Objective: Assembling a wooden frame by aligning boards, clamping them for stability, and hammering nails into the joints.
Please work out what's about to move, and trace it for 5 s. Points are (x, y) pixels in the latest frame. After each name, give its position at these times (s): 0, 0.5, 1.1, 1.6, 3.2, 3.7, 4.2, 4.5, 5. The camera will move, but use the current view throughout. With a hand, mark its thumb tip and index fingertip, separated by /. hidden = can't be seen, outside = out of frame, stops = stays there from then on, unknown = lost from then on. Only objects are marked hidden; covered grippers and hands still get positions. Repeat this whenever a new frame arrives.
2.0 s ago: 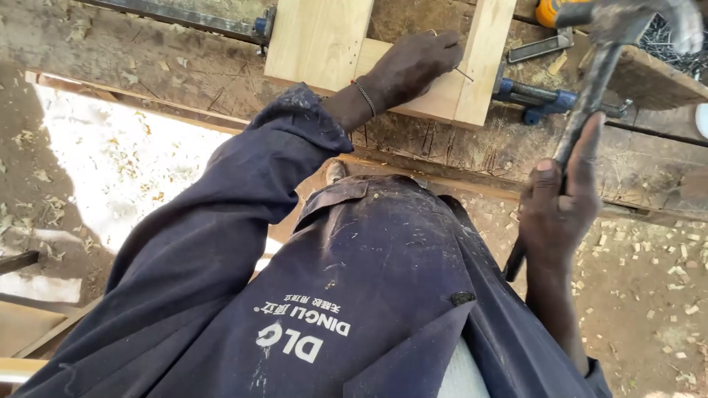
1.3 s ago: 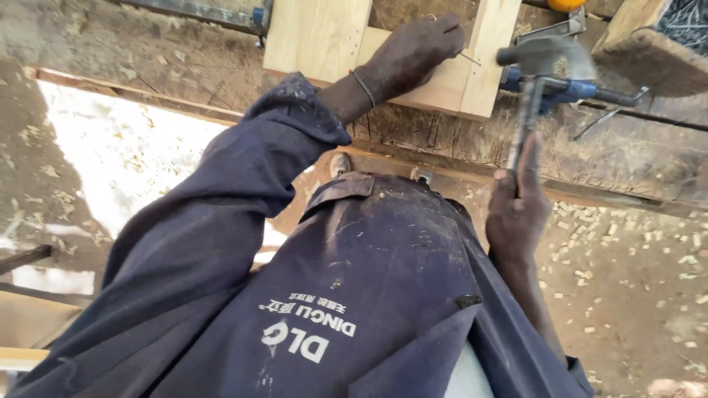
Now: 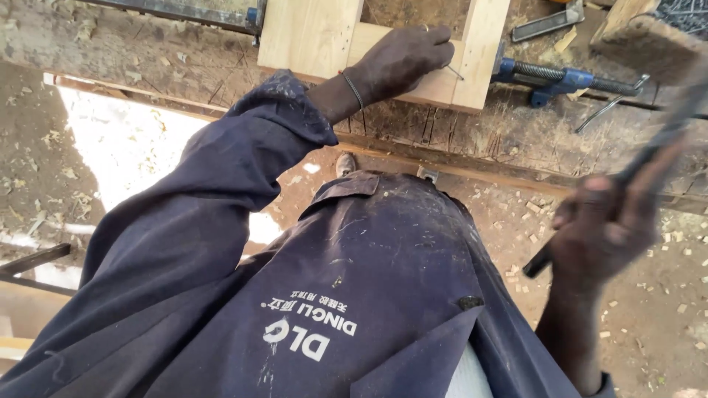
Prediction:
claw hammer: (647, 160) (538, 131) (636, 169) (705, 119) (611, 171) stops
long blue bar clamp: (559, 81) (559, 81) (559, 81) (559, 81) (562, 86) (554, 91) (549, 96) (547, 91) hidden
steel nail: (455, 72) (457, 62) (477, 29) (544, 142) hidden hidden hidden hidden hidden
left hand: (430, 47)/(432, 64) (427, 45)/(435, 58) (468, 47)/(473, 44) (543, 143)/(541, 140) (449, 124)/(461, 25) (440, 113)/(457, 32) (431, 126)/(443, 39) stops
right hand: (617, 174)/(679, 152) (516, 188)/(545, 153) (613, 189)/(615, 177) (633, 92)/(638, 82) (668, 83)/(675, 104) unknown

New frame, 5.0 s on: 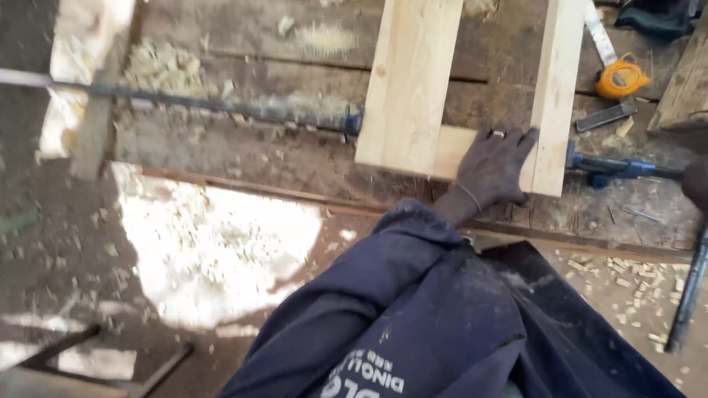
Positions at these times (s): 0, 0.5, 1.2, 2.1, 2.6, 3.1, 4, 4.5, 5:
long blue bar clamp: hidden hidden (595, 165) (601, 165) (607, 172) (601, 167) (612, 171) (620, 169) (609, 164)

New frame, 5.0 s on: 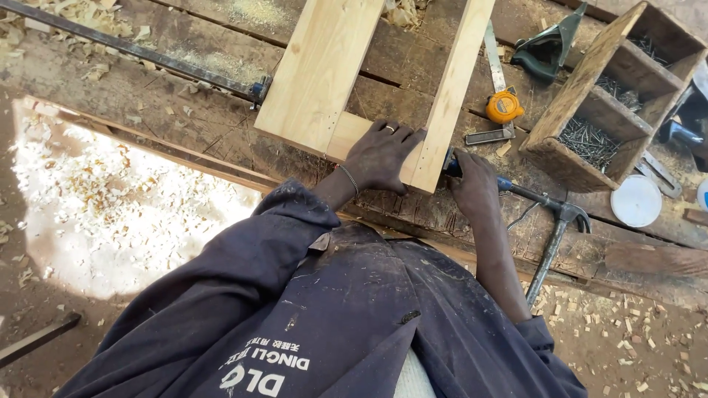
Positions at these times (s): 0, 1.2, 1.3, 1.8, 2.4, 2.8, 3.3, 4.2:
pale wooden frame: (367, 94) (410, 86) (409, 90) (388, 119) (343, 228) (311, 272) (349, 253) (372, 213)
left hand: (409, 196)/(425, 135) (422, 141)/(393, 134) (420, 142)/(393, 135) (412, 145)/(395, 140) (357, 285)/(342, 278) (343, 314)/(329, 303) (433, 267)/(401, 225) (432, 258)/(397, 219)
right hand: (452, 185)/(455, 155) (479, 196)/(485, 185) (478, 195)/(484, 184) (474, 198)/(483, 183) (476, 198)/(484, 185) (478, 200)/(487, 186) (510, 182)/(513, 166) (555, 170)/(554, 176)

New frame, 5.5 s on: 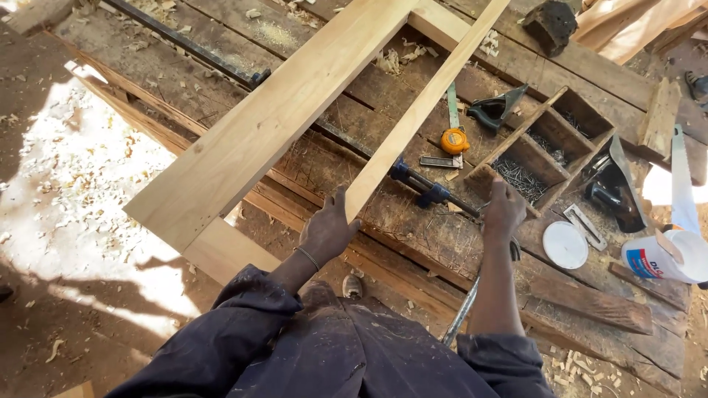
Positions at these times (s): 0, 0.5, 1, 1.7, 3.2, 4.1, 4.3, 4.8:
pale wooden frame: (310, 122) (309, 125) (307, 135) (314, 116) (318, 124) (311, 118) (309, 120) (287, 151)
left hand: (361, 220)/(341, 186) (361, 219)/(340, 187) (360, 222)/(342, 186) (375, 202)/(361, 182) (279, 340)/(277, 297) (363, 207)/(366, 205) (358, 214)/(359, 207) (335, 246)/(349, 226)
right hand: (496, 182)/(491, 194) (452, 239)/(447, 250) (422, 196)/(433, 180) (423, 197)/(430, 188) (430, 195)/(432, 185) (422, 193)/(426, 182) (423, 194)/(427, 182) (420, 199)/(427, 188)

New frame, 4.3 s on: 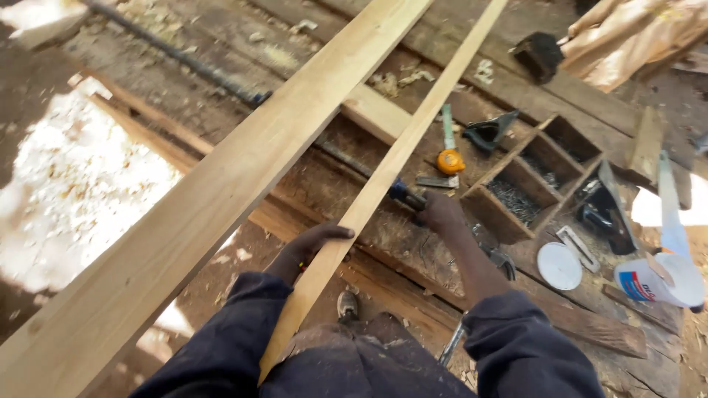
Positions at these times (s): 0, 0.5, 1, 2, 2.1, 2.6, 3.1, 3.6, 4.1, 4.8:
pale wooden frame: (310, 144) (287, 174) (273, 192) (269, 185) (270, 188) (271, 189) (275, 190) (278, 196) (279, 194) (283, 186)
long blue bar clamp: (423, 206) (422, 208) (424, 208) (425, 206) (424, 210) (426, 208) (432, 215) stops
left hand: (355, 236)/(356, 228) (332, 268)/(346, 248) (309, 301)/(328, 280) (306, 310)/(324, 294) (306, 309)/(325, 295) (306, 313)/(322, 289) (303, 311)/(321, 299) (303, 309)/(322, 293) (302, 309)/(319, 291) (302, 291)/(325, 294)
right hand: (419, 217)/(423, 205) (416, 222)/(423, 211) (421, 219)/(424, 209) (418, 218)/(427, 208) (419, 218)/(427, 208) (421, 218)/(425, 206) (470, 235)/(486, 234) (475, 241)/(476, 235) (501, 205)/(501, 208) (517, 180)/(504, 179)

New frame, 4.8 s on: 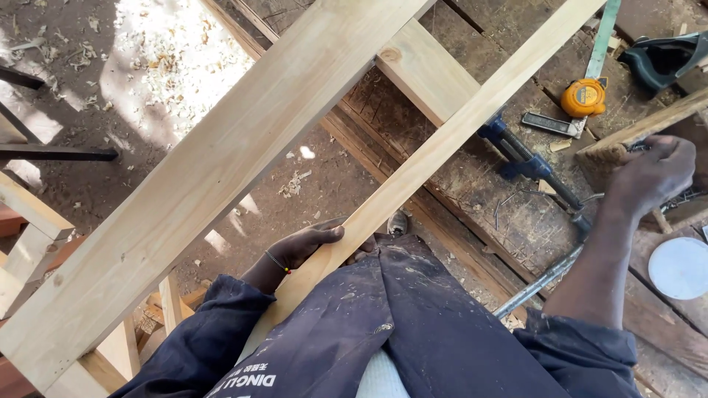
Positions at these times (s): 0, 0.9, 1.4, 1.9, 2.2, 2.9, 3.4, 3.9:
claw hammer: (553, 274) (588, 266) (639, 190) (394, 143) (427, 87) (545, 85) (571, 105) (571, 105)
pale wooden frame: (343, 105) (366, 110) (366, 107) (357, 100) (356, 99) (370, 94) (411, 65) (408, 55)
metal try square: (572, 126) (572, 126) (572, 126) (572, 126) (572, 126) (572, 126) (572, 126) (591, 86)
left hand: (343, 233)/(369, 236) (374, 226)/(373, 220) (366, 222)/(380, 218) (362, 228)/(371, 224) (360, 225)/(374, 225) (385, 207)/(366, 229) (393, 187)/(387, 205) (406, 185)/(401, 180)
right hand: (679, 147)/(657, 141) (564, 264)/(587, 269) (621, 219)/(631, 207) (425, 201)/(379, 186) (470, 141)/(421, 130) (521, 146)/(533, 106) (545, 118)/(542, 104) (559, 112)/(554, 100)

